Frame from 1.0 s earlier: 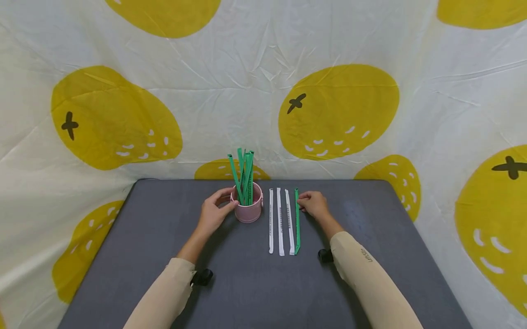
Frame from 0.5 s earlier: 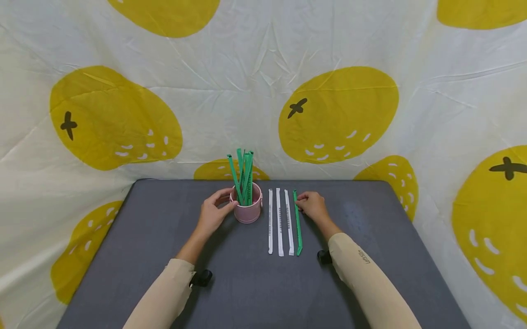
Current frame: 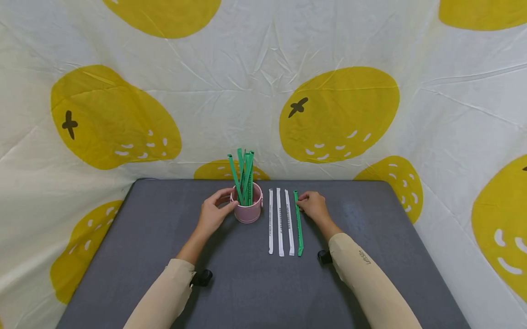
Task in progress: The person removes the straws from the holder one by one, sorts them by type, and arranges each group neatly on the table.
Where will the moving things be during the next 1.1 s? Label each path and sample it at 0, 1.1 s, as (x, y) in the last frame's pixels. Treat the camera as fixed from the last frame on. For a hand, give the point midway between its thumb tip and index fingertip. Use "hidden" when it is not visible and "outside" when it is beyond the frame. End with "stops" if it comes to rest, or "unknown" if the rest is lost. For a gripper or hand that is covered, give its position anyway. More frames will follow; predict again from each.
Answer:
right hand: (304, 202) (282, 176)

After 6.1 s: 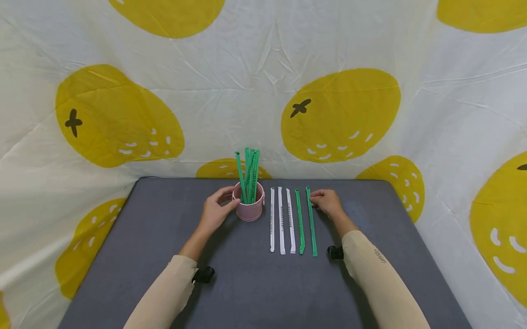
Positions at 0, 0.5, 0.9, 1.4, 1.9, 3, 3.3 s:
green wrapped straw: (311, 221) (310, 218) (310, 220) (307, 217) (302, 231) stops
right hand: (316, 198) (316, 198) (316, 199) (315, 198) (305, 183) (263, 166) (260, 166)

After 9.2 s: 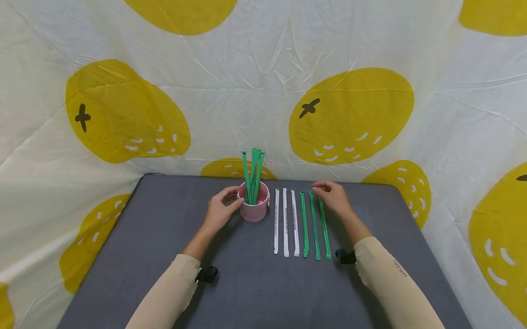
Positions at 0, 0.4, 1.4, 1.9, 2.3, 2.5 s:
green wrapped straw: (259, 177) (259, 177) (259, 178) (262, 175) (271, 168) (279, 163)
right hand: (319, 188) (298, 179) (264, 167) (269, 160) (279, 152) (292, 142)

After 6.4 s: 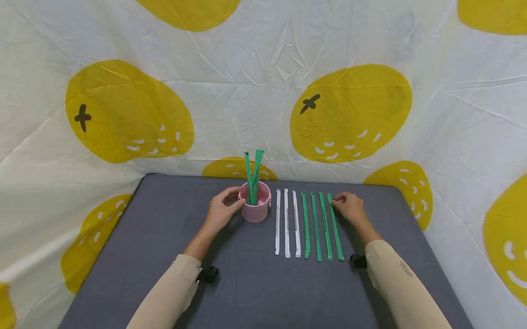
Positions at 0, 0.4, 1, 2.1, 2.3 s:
green wrapped straw: (335, 227) (335, 208) stops
right hand: (339, 201) (330, 189) (295, 172) (262, 162) (262, 162)

